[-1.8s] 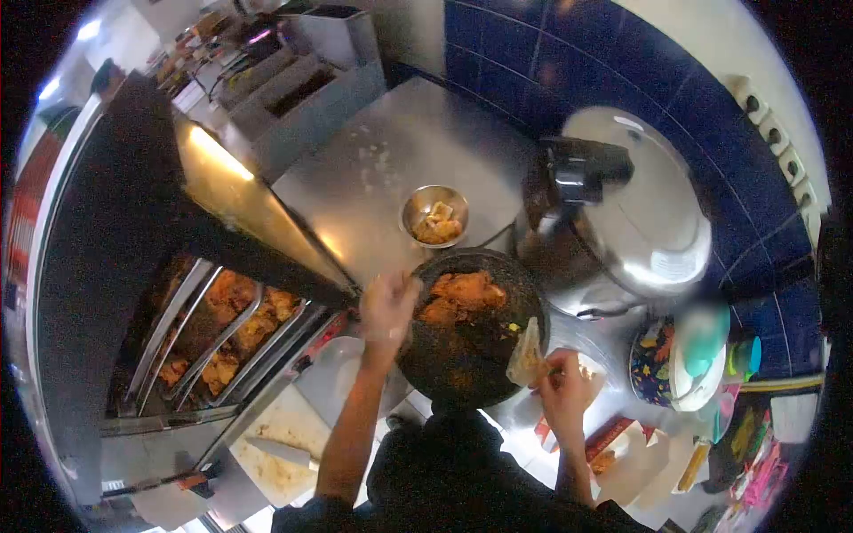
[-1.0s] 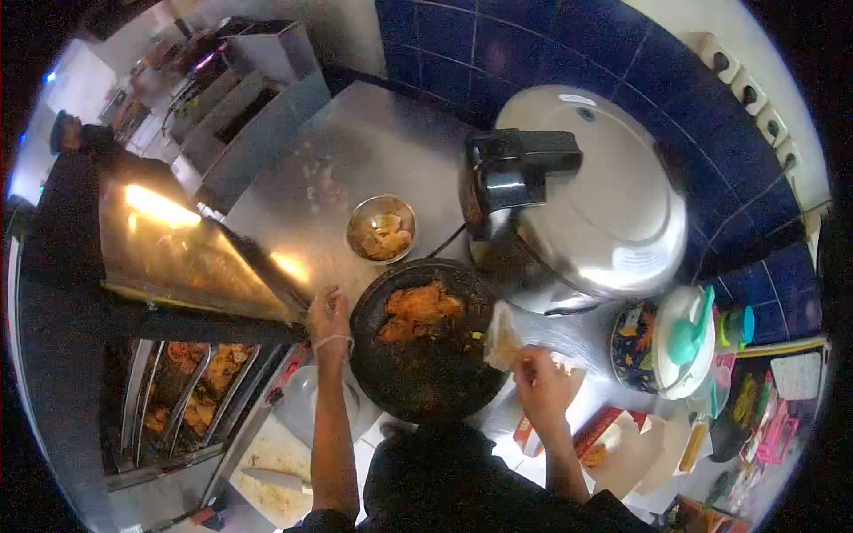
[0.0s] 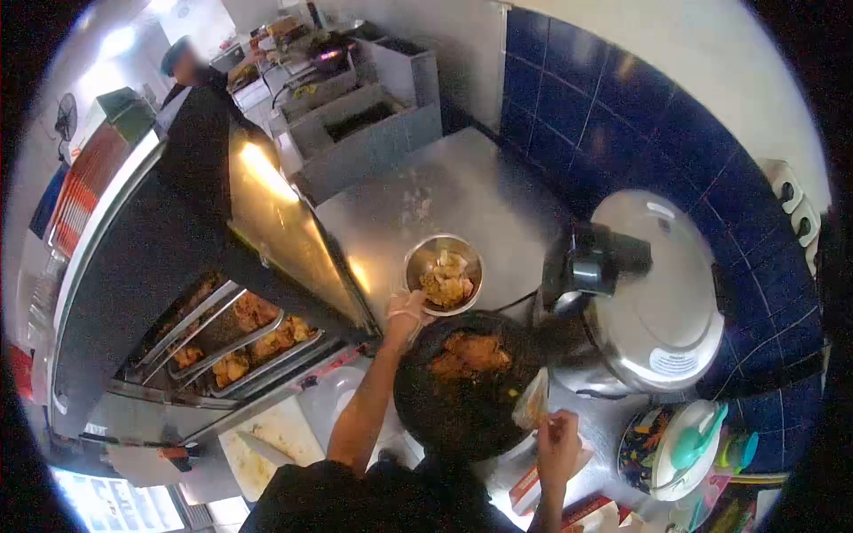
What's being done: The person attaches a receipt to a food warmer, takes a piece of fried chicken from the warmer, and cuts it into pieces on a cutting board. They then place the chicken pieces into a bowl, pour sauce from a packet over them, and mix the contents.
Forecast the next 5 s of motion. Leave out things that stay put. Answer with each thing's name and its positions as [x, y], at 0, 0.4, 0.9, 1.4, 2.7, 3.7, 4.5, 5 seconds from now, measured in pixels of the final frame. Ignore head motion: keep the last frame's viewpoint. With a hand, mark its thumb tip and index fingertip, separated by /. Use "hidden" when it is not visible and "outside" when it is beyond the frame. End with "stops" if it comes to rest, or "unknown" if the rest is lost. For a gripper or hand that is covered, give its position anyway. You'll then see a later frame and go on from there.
steel bowl of chicken pieces: [443, 274] [365, 415] [335, 441] [366, 509] outside stops
small crumpled clear plastic bag: [532, 401] [465, 341] [433, 339] stops
left hand: [429, 294]/[422, 297] [345, 441]/[343, 439] [317, 460]/[321, 459] [340, 502]/[345, 497] outside outside unknown
right hand: [544, 418]/[554, 416] [475, 351]/[485, 345] [442, 361]/[455, 351] outside/[411, 523] outside unknown

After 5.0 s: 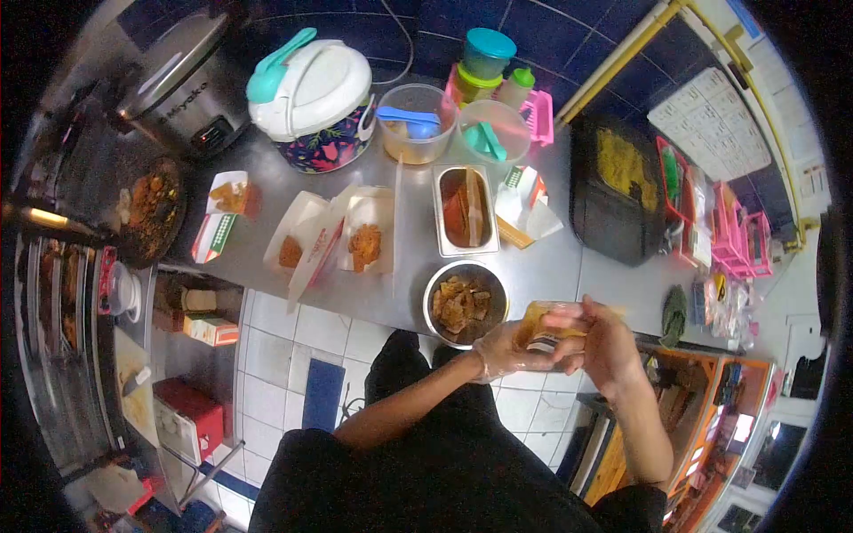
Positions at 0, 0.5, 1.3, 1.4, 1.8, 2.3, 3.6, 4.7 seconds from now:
sauce packet: [560, 330] [542, 337] [522, 348] [525, 349] [530, 355] [531, 350] [509, 347] [511, 355]
left hand: [554, 361]/[561, 321] [527, 356]/[539, 335] [516, 359]/[532, 350] [517, 360]/[531, 353] [516, 359]/[532, 357] [512, 348]/[531, 342] [504, 311]/[514, 312] [507, 318]/[516, 322]
right hand: [592, 290]/[555, 311] [541, 362]/[555, 342] [552, 346]/[554, 355] [553, 346]/[554, 355] [558, 349]/[562, 359] [556, 342]/[563, 353] [531, 334]/[529, 342] [502, 350]/[527, 327]

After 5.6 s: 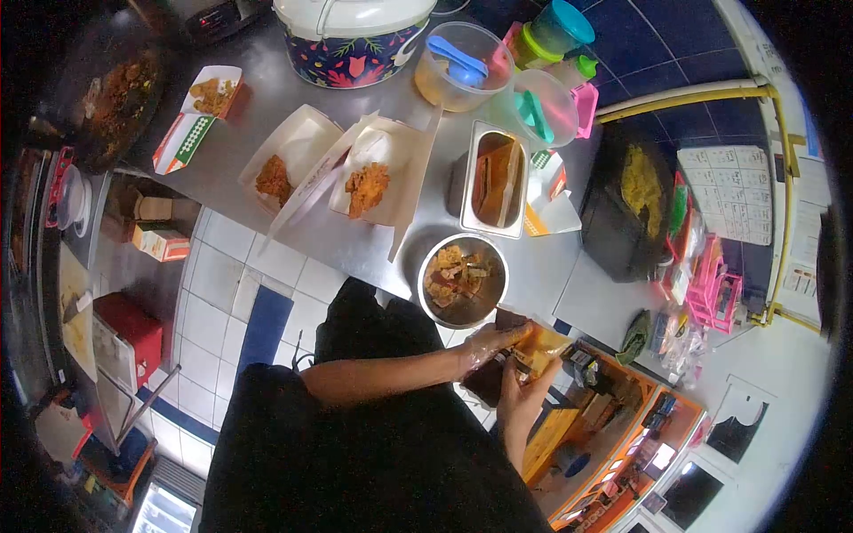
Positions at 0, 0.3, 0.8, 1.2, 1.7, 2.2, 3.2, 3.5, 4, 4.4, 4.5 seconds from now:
sauce packet: [512, 357] [508, 355] [507, 355] [507, 362] [507, 358] [508, 356] [526, 163] [498, 173] [503, 181] stops
left hand: [529, 322]/[533, 334] [525, 320]/[530, 324] [525, 319]/[527, 326] [531, 334]/[528, 332] [532, 326]/[524, 319] [530, 336]/[522, 335] [412, 299]/[415, 293] [419, 304]/[420, 296] [462, 299]/[492, 279] [476, 295]/[493, 278] [478, 301]/[495, 284]
right hand: [513, 354]/[544, 343] [507, 352]/[539, 336] [508, 352]/[539, 338] [526, 353]/[543, 343] [527, 343]/[541, 333] [558, 348]/[546, 349] [594, 171]/[581, 170] [531, 181]/[531, 183] [498, 299]/[522, 290] [490, 303]/[515, 295] [489, 305]/[513, 296]

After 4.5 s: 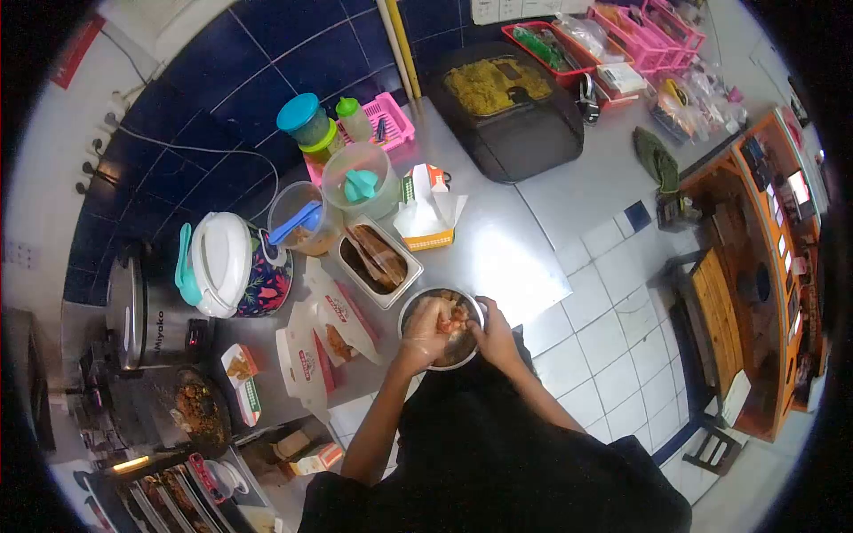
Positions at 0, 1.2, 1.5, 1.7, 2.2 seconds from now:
right hand: [471, 319]/[481, 294] [506, 276]/[507, 273] stops

